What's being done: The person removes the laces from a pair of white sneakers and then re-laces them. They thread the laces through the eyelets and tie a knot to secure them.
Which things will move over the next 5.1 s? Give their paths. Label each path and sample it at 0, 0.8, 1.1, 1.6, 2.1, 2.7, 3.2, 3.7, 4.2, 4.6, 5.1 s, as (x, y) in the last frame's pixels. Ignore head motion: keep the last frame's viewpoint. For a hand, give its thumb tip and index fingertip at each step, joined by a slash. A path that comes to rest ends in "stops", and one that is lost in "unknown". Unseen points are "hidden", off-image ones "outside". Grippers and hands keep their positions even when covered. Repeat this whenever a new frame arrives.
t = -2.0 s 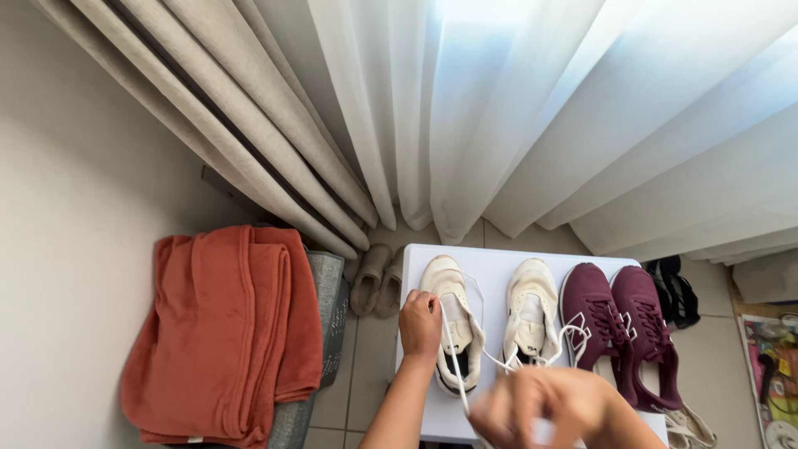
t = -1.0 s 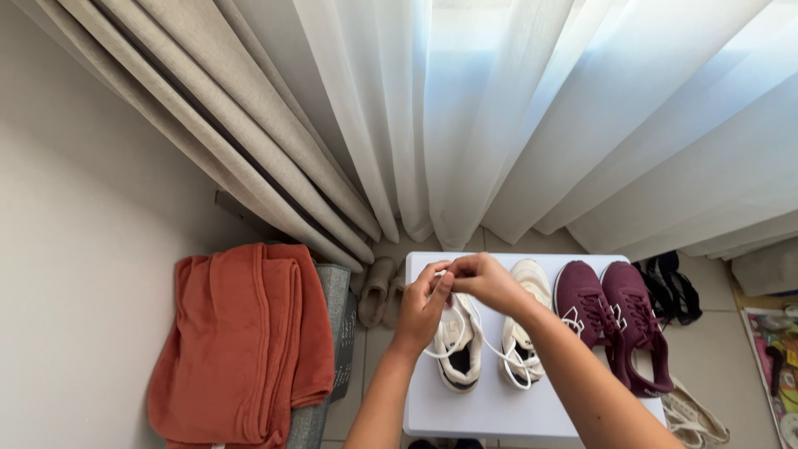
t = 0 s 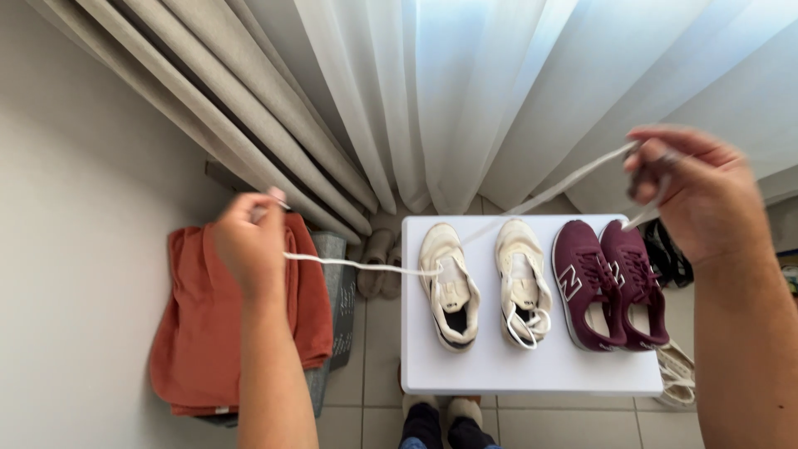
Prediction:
white sneaker: (449, 286) (449, 286) (453, 288) (442, 277) (443, 283) (440, 275) (440, 270) (437, 271) (438, 267) (439, 274) (472, 354)
white shoelace: (443, 262) (433, 265) (436, 244) (456, 235) (524, 190) (480, 203) (449, 230) (440, 230) (442, 222) (477, 217) (518, 266)
left hand: (277, 187)/(273, 202) (426, 244)/(426, 240) (444, 254)/(437, 236) (429, 263)/(434, 262) (425, 268)/(432, 266) (443, 268)/(440, 266) (460, 274)/(451, 262) (462, 278)/(453, 265) (461, 276)/(453, 264) (460, 269)/(442, 256) (518, 269)/(509, 262)
right hand: (649, 143)/(636, 135) (498, 229)/(493, 231) (458, 250)/(438, 221) (469, 222)/(461, 202) (689, 118)/(675, 93) (568, 195)/(572, 183) (493, 232)/(491, 226) (477, 227)/(466, 220) (464, 212)/(465, 207) (517, 196)/(510, 179) (523, 273)/(526, 265)

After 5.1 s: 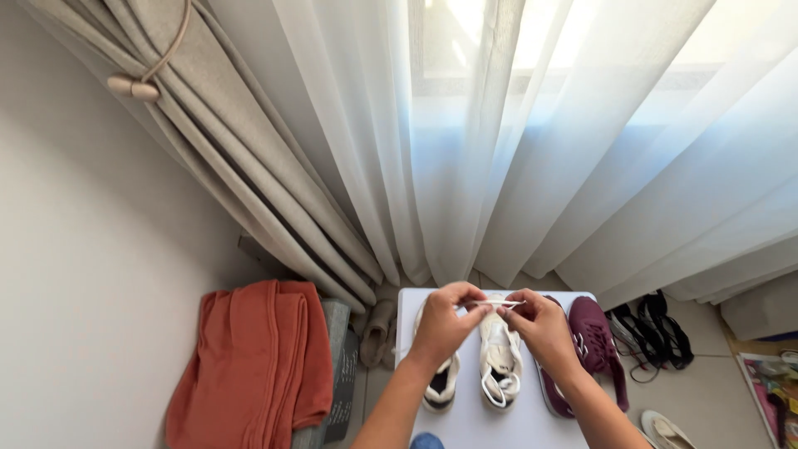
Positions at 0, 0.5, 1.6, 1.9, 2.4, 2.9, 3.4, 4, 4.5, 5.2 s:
white sneaker: (440, 368) (440, 368) (436, 339) (435, 331) (439, 323) (439, 323) (440, 323) (440, 325) (440, 321) (445, 325)
white shoelace: (494, 303) (481, 288) (493, 297) (454, 280) (444, 279) (445, 283) (454, 289) (454, 291) (451, 290) (447, 317)
left hand: (489, 304)/(482, 298) (445, 278)/(439, 276) (453, 336)/(446, 329) (451, 331)/(442, 323) (457, 325)/(443, 314) (456, 322)/(444, 309) (456, 317)/(452, 315) (448, 327)/(450, 330) (452, 313)/(454, 319) (443, 374)/(442, 390)
right hand: (500, 310)/(505, 304) (532, 315)/(525, 313) (543, 264)/(535, 257) (476, 312)/(473, 309) (458, 306)/(456, 304) (457, 304)/(453, 304) (458, 317)/(461, 308) (457, 316)/(459, 309) (457, 316)/(463, 307) (464, 314)/(464, 313)

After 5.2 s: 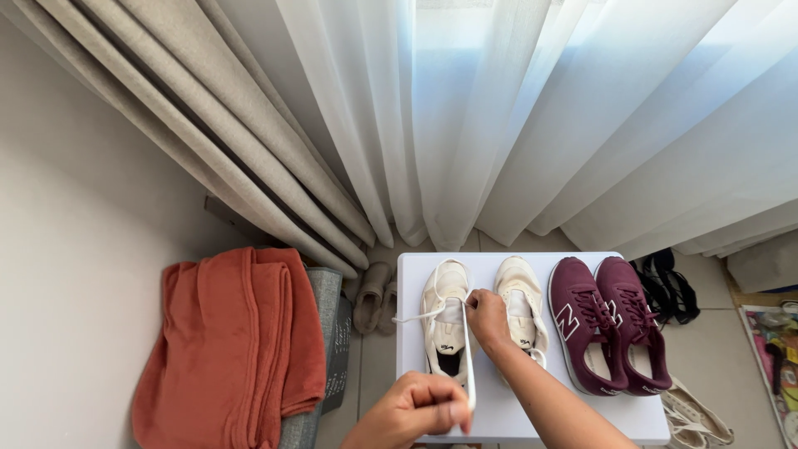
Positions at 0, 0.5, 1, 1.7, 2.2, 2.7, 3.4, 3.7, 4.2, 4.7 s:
white sneaker: (448, 319) (450, 327) (453, 320) (449, 321) (449, 327) (448, 331) (460, 333) (457, 332) (455, 335) (457, 348)
white shoelace: (464, 331) (453, 303) (447, 307) (445, 302) (447, 325) (445, 334) (473, 320) (476, 323) (480, 335) (491, 342)
left hand: (464, 412)/(462, 431) (436, 289)/(444, 293) (450, 318)/(447, 322) (441, 313)/(440, 311) (451, 315)/(460, 296) (457, 310)/(445, 314) (466, 311)/(471, 301) (469, 310)/(474, 306) (466, 308)/(469, 308) (455, 375)/(432, 351)
right hand: (468, 305)/(468, 303) (456, 297)/(453, 290) (456, 314)/(450, 314) (445, 311)/(438, 313) (457, 321)/(453, 327) (455, 313)/(456, 294) (475, 310)/(465, 324) (480, 302)/(474, 326) (513, 333)/(493, 352) (540, 293)/(510, 316)

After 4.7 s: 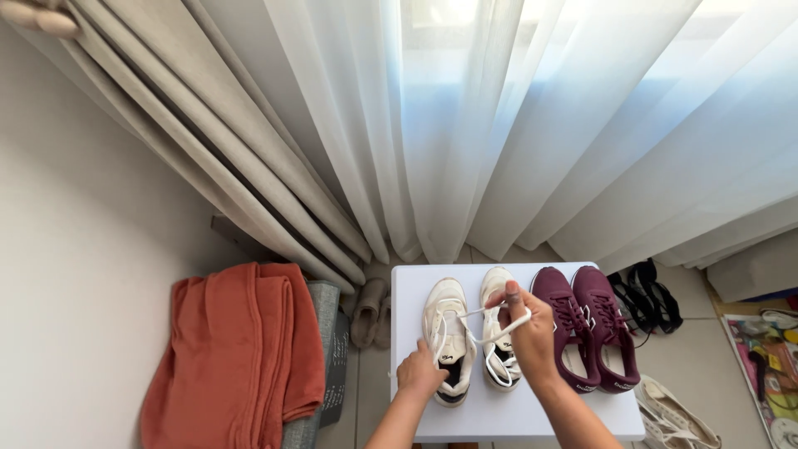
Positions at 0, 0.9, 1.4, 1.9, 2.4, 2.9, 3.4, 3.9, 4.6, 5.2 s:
white shoelace: (471, 329) (485, 320) (494, 319) (483, 293) (475, 303) (485, 292) (476, 283) (456, 258) (463, 259) (460, 279)
left hand: (446, 370)/(424, 348) (444, 262)/(448, 254) (449, 348)/(441, 334) (429, 288)/(422, 281) (471, 235)/(470, 220) (511, 205)/(508, 199) (471, 315)/(463, 289) (459, 324)/(459, 318) (458, 328)/(453, 317) (457, 324)/(451, 318)
right hand: (513, 284)/(488, 307) (536, 258)/(512, 248) (546, 249)/(522, 245) (515, 257)/(509, 233) (522, 221)/(505, 219) (520, 202)/(506, 194) (490, 220)/(475, 214) (463, 192)/(451, 184) (480, 193)/(470, 190) (477, 223)/(471, 210)

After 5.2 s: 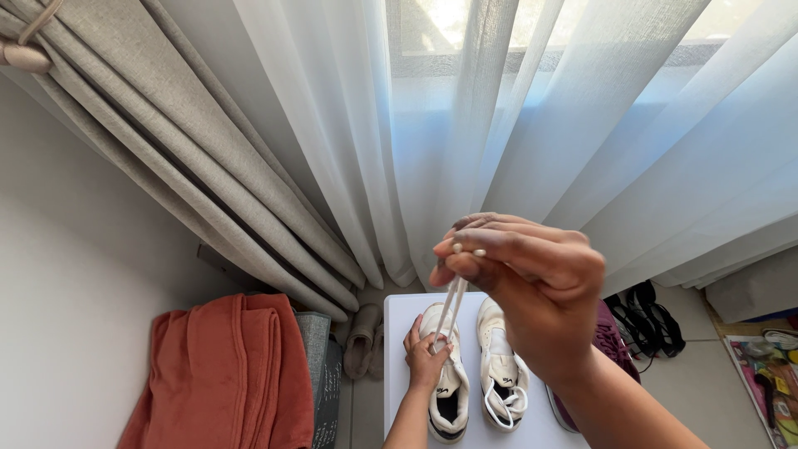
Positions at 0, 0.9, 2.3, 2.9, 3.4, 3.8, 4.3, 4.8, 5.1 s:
white shoelace: (451, 306) (453, 278) (449, 314) (428, 369) (438, 371) (444, 354) (448, 356) (453, 353) (452, 351)
left hand: (452, 349)/(446, 342) (439, 347)/(435, 340) (437, 352)/(433, 340) (424, 354)/(425, 348) (411, 334)/(414, 330) (429, 332)/(427, 333) (432, 334)/(430, 334) (442, 328)/(438, 330) (437, 320)/(434, 321)
right hand: (457, 258)/(449, 244) (455, 212)/(444, 201) (472, 286)/(461, 280) (454, 324)/(445, 328) (458, 322)/(460, 321) (448, 326)/(449, 321) (450, 327)/(450, 331) (451, 328)/(452, 330) (452, 322)/(456, 323)

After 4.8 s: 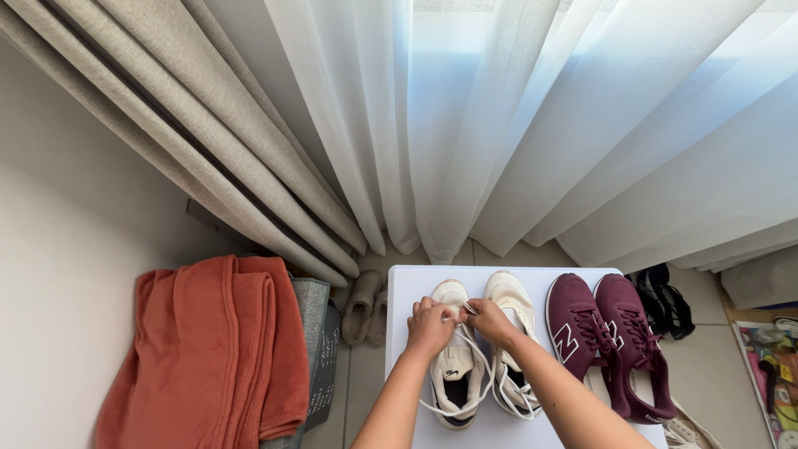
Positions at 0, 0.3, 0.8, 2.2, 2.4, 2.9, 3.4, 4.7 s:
white shoelace: (463, 344) (463, 343) (471, 350) (459, 342) (457, 345) (456, 344) (454, 334) (469, 360)
left hand: (454, 317)/(449, 320) (450, 310)/(446, 310) (454, 322)/(451, 323) (448, 326)/(436, 318) (438, 324)/(438, 322) (450, 328)/(442, 317) (444, 333)/(439, 319) (449, 317)/(445, 324)

